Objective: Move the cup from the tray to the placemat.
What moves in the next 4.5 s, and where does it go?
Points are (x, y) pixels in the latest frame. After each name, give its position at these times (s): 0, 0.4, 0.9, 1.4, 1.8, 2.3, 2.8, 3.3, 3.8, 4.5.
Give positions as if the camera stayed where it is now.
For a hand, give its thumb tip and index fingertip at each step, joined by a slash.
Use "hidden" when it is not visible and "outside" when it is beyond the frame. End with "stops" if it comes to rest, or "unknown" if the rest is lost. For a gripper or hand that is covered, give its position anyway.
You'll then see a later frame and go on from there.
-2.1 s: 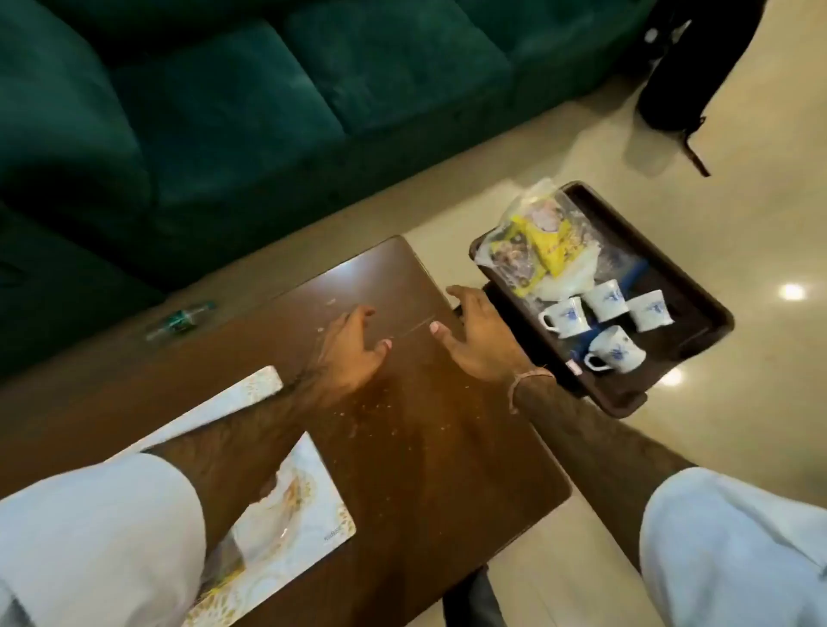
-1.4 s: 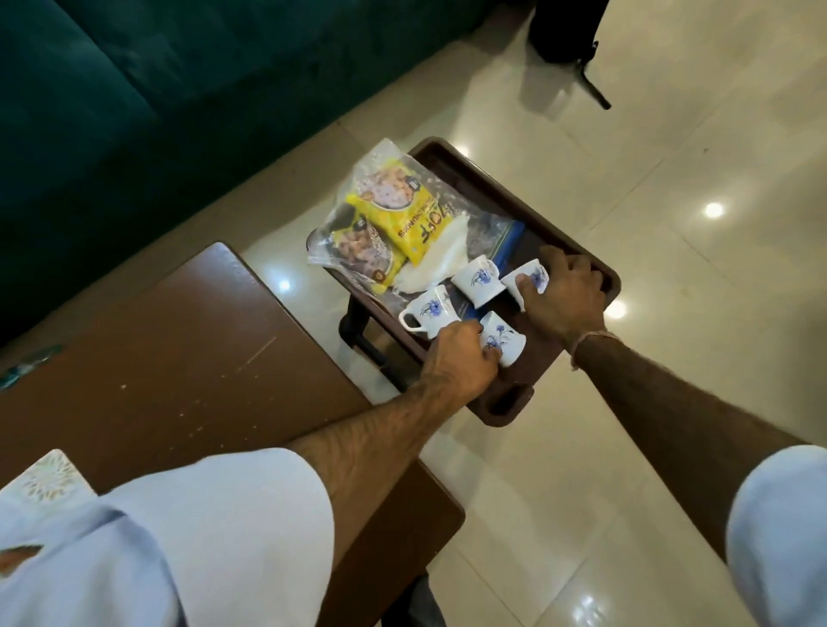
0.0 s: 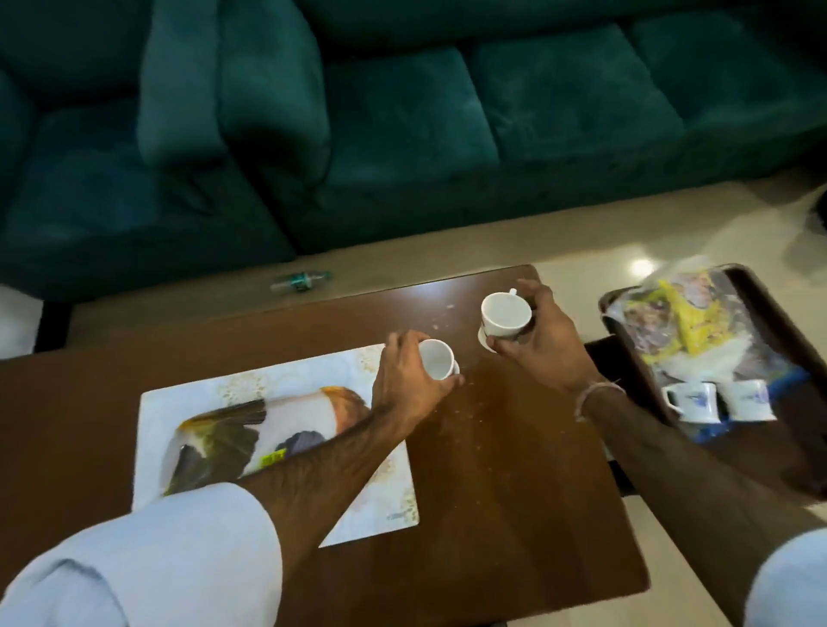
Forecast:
white cup with blue print: (437, 361) (272, 418) (241, 476) (235, 480) stops
white cup with blue print: (504, 318) (314, 363) (226, 428) (213, 444) stops
left hand: (466, 372)/(431, 338) (314, 419)/(274, 403) (267, 490)/(233, 449) (247, 514)/(229, 454) (220, 459)/(195, 421) (94, 283)/(65, 230) outside (725, 282)/(691, 214) (752, 401)/(722, 373) (718, 412)/(694, 388)
right hand: (487, 342)/(513, 291) (337, 388)/(328, 337) (276, 444)/(233, 415) (266, 455)/(205, 416) (250, 451)/(220, 391) (153, 276)/(155, 211) outside outside outside (728, 406)/(755, 377)

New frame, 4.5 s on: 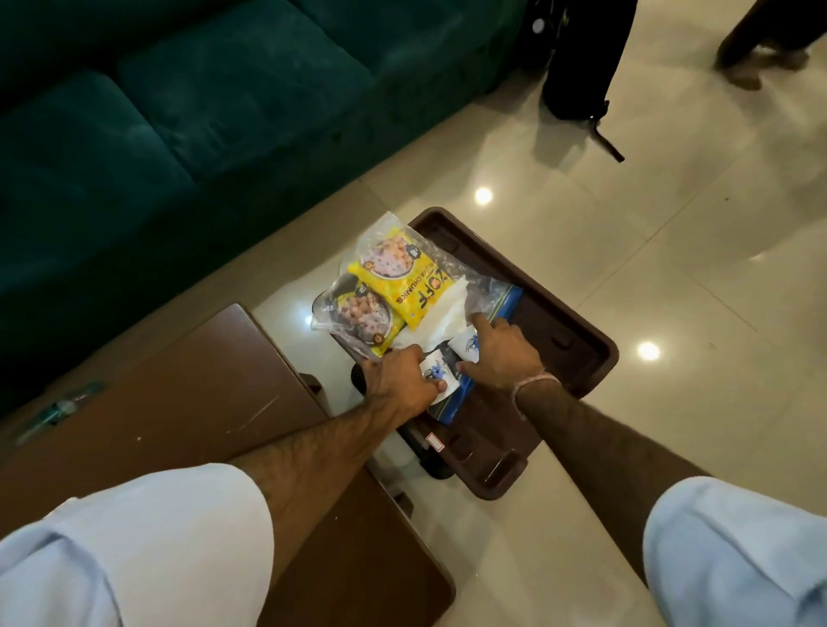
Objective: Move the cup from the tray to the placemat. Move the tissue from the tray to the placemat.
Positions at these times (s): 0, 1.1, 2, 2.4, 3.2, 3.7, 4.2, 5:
white cup with blue print: (438, 375) (110, 485) outside outside outside outside outside outside
white cup with blue print: (467, 343) (163, 450) outside outside outside outside outside outside
left hand: (446, 377)/(423, 361) (142, 509)/(107, 455) outside outside outside outside outside (322, 401)/(320, 366)
right hand: (455, 365)/(473, 319) (154, 491)/(176, 420) outside outside outside outside outside (345, 416)/(374, 368)

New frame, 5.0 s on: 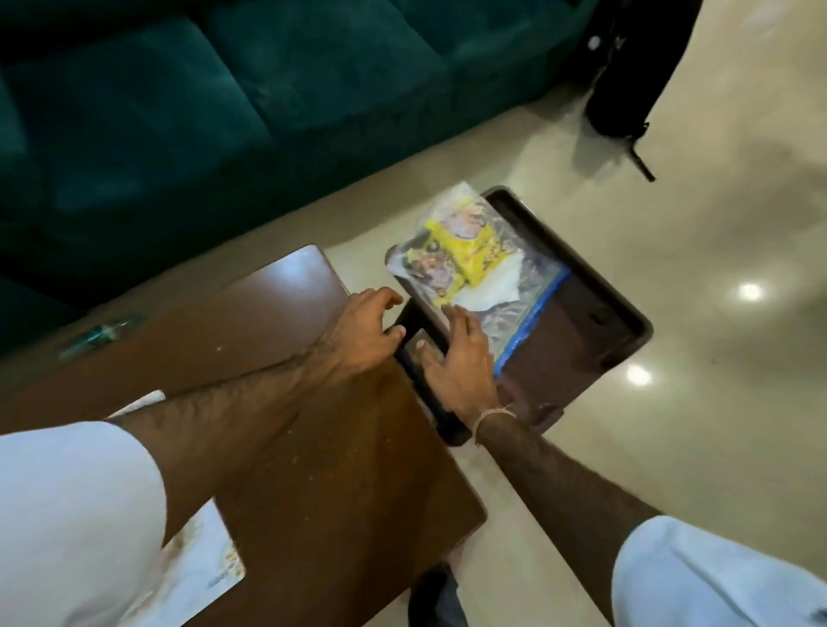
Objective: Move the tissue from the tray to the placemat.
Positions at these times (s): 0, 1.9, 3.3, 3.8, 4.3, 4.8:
white tissue: (492, 287) (511, 281) (181, 480) (135, 617) (134, 563) (128, 556)
clear zip bag with blue seal: (478, 271) (449, 262) (478, 265) stops
left hand: (402, 328)/(401, 299) (516, 270)/(517, 270) (149, 518)/(106, 520) outside (80, 610)/(80, 618) (98, 626)/(90, 604)
right hand: (422, 342)/(446, 308) (507, 279)/(506, 282) (202, 486)/(173, 472) (110, 624)/(104, 618) (116, 543)/(116, 513) (132, 569)/(120, 552)

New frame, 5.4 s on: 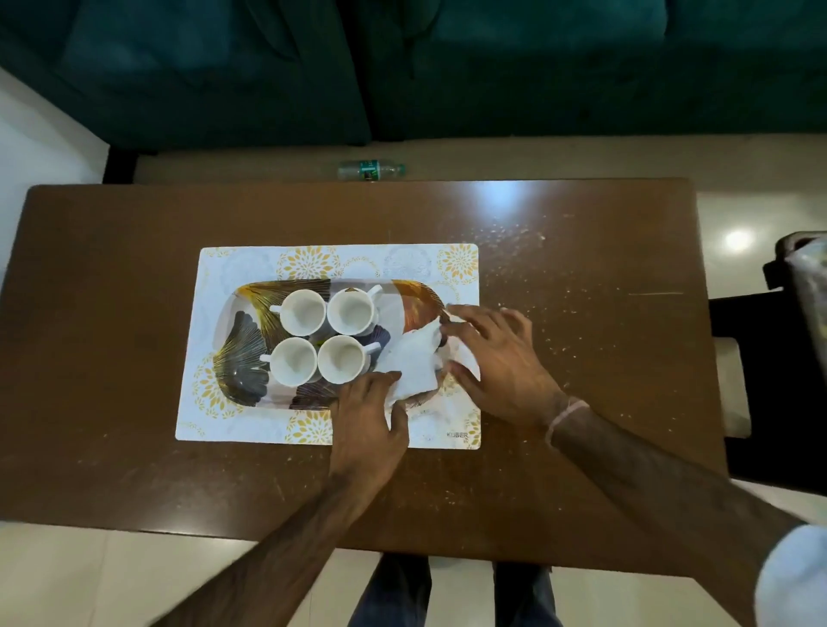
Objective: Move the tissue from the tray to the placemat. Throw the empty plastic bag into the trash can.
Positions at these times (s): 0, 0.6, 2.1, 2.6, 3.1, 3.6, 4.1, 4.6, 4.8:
clear zip bag with blue seal: (813, 291) (813, 291) outside (768, 303) (779, 300) (748, 290) outside hidden hidden
left hand: (401, 404)/(398, 375) (684, 302)/(687, 292) outside outside outside outside outside unknown
right hand: (450, 363)/(445, 328) outside outside unknown

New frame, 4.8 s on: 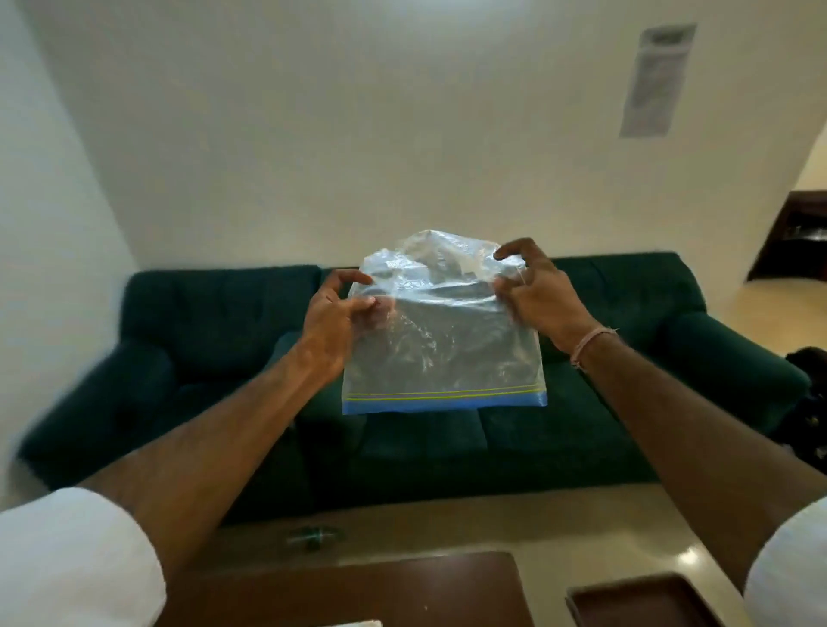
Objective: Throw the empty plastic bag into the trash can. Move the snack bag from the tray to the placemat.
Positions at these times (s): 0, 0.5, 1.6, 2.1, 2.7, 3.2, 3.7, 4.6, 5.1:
clear zip bag with blue seal: (442, 330) (144, 245) outside outside outside outside outside hidden hidden
left hand: (378, 308)/(375, 286) (89, 253)/(52, 212) outside outside outside outside outside outside outside
right hand: (500, 280)/(493, 260) (210, 213)/(225, 201) outside outside outside outside outside outside outside

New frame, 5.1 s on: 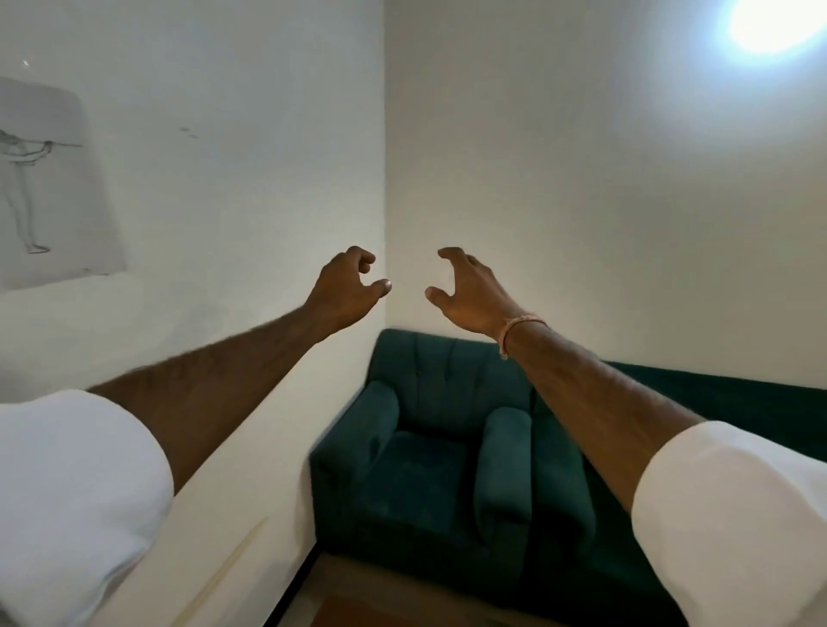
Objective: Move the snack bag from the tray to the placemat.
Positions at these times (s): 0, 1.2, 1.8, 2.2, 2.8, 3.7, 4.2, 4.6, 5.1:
yellow Zoff snack packet: hidden outside outside outside outside outside (734, 625) outside outside
yellow Zoff snack packet: hidden outside outside outside outside outside (619, 608) outside outside
left hand: (390, 282)/(372, 261) outside outside outside outside outside (616, 616)/(601, 602) outside outside
right hand: (428, 291)/(444, 250) outside outside outside outside outside outside/(738, 614) outside outside

